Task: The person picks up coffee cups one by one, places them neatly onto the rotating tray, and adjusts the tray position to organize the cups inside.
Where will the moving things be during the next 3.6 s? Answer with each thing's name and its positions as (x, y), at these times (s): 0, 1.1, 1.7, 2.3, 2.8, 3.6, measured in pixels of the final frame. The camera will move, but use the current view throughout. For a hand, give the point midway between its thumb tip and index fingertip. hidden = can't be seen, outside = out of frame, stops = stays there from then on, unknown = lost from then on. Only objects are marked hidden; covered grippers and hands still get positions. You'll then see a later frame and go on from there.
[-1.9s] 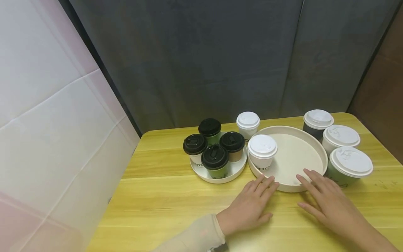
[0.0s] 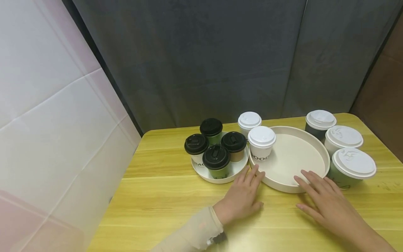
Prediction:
left hand: (254, 186) (265, 195) (258, 188) (251, 182) (248, 179) (248, 177)

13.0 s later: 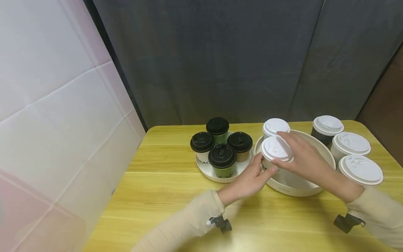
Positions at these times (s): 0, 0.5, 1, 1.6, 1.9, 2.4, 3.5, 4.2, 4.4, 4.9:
left hand: (262, 156) (258, 157) (254, 156) (253, 156) (253, 157) (252, 162) (271, 193) (273, 198) unknown
right hand: (265, 147) (263, 148) (260, 147) (260, 147) (260, 148) (264, 147) (281, 178) (286, 191) stops

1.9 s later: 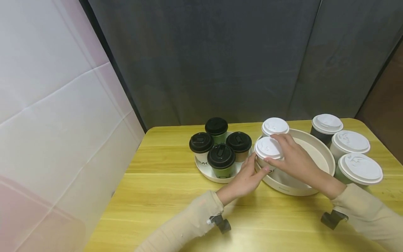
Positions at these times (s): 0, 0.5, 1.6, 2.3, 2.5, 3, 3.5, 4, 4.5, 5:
left hand: (252, 157) (251, 162) (270, 193) (272, 198) unknown
right hand: (259, 148) (263, 147) (280, 178) (285, 191) stops

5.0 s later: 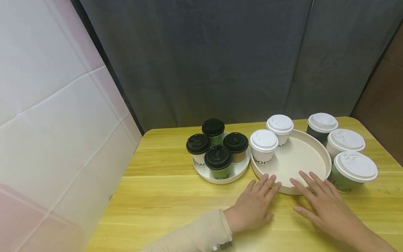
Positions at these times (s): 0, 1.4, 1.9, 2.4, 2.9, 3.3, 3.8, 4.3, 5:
left hand: (268, 197) (258, 188) (256, 187) unknown
right hand: (282, 193) (282, 193) (282, 193) (282, 194) (283, 194) (284, 195) (284, 195) (281, 195) (295, 181)

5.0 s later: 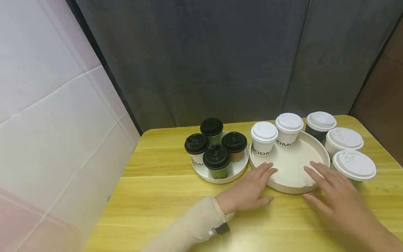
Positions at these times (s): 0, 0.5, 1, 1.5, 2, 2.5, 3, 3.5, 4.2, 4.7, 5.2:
green cup with white lid: (351, 169) (351, 169) (351, 169) (350, 170) (351, 170) (355, 169) (356, 168) (351, 166) (334, 159) (322, 155) (310, 153)
left hand: (265, 182) (298, 180) (314, 174) (323, 174) (326, 174) (331, 174) (330, 172) (326, 170) (312, 164) (302, 162) (290, 160)
right hand: (294, 180) (328, 158) (339, 157) (339, 158) (342, 158) (346, 155) (346, 153) (341, 151) (325, 148) (311, 148) (299, 146)

